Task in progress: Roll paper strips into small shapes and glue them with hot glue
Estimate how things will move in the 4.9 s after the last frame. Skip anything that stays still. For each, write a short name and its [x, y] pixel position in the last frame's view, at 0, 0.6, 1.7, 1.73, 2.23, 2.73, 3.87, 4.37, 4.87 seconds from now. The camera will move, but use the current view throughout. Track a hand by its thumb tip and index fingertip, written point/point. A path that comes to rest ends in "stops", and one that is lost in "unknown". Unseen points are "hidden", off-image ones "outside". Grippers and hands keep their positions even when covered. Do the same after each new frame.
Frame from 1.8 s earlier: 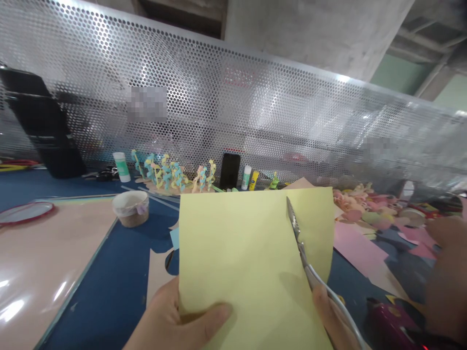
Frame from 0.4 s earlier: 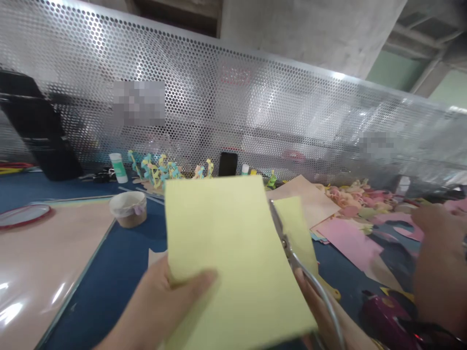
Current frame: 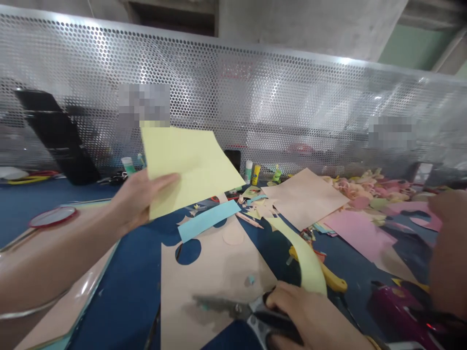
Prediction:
large yellow paper sheet: [191, 170] [252, 204] [249, 208] stops
yellow paper strip: [304, 253] [304, 253] [276, 191] [272, 188] [251, 296] [306, 255] [309, 243] [248, 276] [254, 280]
silver scissors: [241, 310] [248, 334] [256, 289] [262, 280] [272, 257] stops
small blue paper star: hidden hidden outside outside outside outside [238, 242] stops
left hand: [178, 168]/[181, 175] [244, 197]/[242, 192] [269, 189]/[270, 169] [260, 181]/[261, 160] [251, 322]/[259, 281] outside/[209, 343] [238, 243]/[245, 229] [249, 292]/[251, 255] [242, 300]/[229, 240]
right hand: [277, 337]/[272, 320] outside/[253, 348] [287, 307]/[280, 293] [290, 296]/[284, 284] [275, 330]/[274, 254] [326, 255]/[334, 233] [331, 247]/[342, 233] [277, 284]/[271, 263] [265, 276]/[257, 262]

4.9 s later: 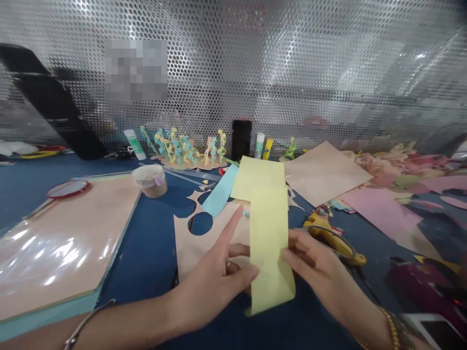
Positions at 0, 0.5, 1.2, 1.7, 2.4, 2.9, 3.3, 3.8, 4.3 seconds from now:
yellow paper strip: [269, 251] [266, 257] [252, 246] [250, 247] [245, 238] [244, 238] [244, 237] [241, 239] [240, 240]
left hand: [259, 270]/[242, 212] [248, 244]/[231, 204] [233, 229]/[221, 197] [267, 306]/[267, 296] [258, 284]/[260, 288] [258, 289]/[259, 290] [257, 288]/[262, 294] [260, 291]/[264, 301] [260, 295]/[265, 299]
right hand: [283, 248]/[273, 235] [278, 256]/[272, 232] [275, 265]/[273, 248] [273, 265]/[271, 256] [277, 282]/[272, 288] [273, 288]/[265, 292] [274, 292]/[267, 300] [276, 293]/[272, 304] [278, 294]/[275, 305]

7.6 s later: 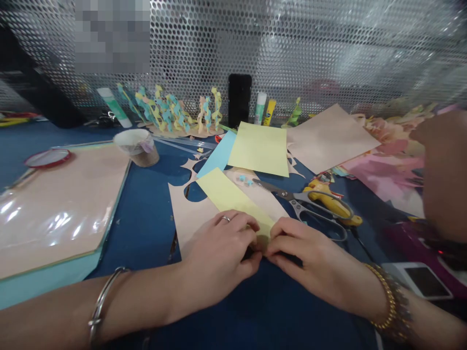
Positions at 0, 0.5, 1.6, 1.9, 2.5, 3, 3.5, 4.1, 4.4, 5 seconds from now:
yellow paper strip: [235, 202] [235, 203] [234, 202] [235, 203] [236, 205] [235, 202] [236, 207] [242, 214] stops
left hand: [257, 251]/[254, 253] [252, 253]/[257, 252] [258, 253]/[259, 252] [252, 264]/[258, 262] [258, 262]/[260, 261] [258, 251]/[256, 254] [263, 293]/[265, 271] [263, 289]/[272, 264] [261, 292]/[268, 264] [258, 289]/[270, 265]
right hand: [272, 253]/[266, 261] [269, 252]/[267, 261] [271, 251]/[266, 256] [269, 249]/[268, 257] [270, 252]/[265, 258] [271, 251]/[271, 257] [271, 251]/[275, 260] [280, 260]/[268, 265] [281, 268]/[269, 264] [276, 259]/[269, 264]

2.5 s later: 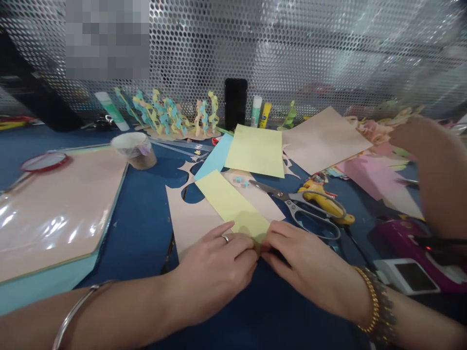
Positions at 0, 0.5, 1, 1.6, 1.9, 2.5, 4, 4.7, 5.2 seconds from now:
yellow paper strip: [233, 206] [231, 203] [233, 208] [238, 214] [237, 215] [236, 213] stops
left hand: [254, 261]/[256, 261] [254, 251]/[252, 254] [259, 291]/[262, 271] [259, 287]/[268, 263] [257, 290]/[265, 263] [255, 287]/[266, 264] [256, 255]/[254, 257] [241, 282]/[256, 259] [241, 277]/[259, 260]
right hand: [266, 252]/[261, 257] [267, 250]/[267, 256] [267, 250]/[271, 259] [276, 259]/[264, 264] [277, 266]/[265, 264] [272, 258]/[265, 263] [267, 258]/[264, 264] [270, 264]/[266, 271] [271, 260]/[264, 261]

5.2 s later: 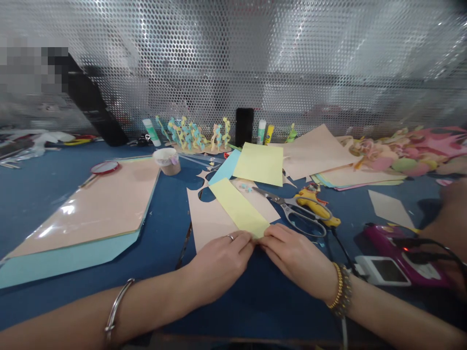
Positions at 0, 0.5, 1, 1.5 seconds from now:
left hand: [241, 258]/[256, 247] [251, 245]/[249, 246] [251, 238]/[249, 241] [241, 255]/[255, 243]

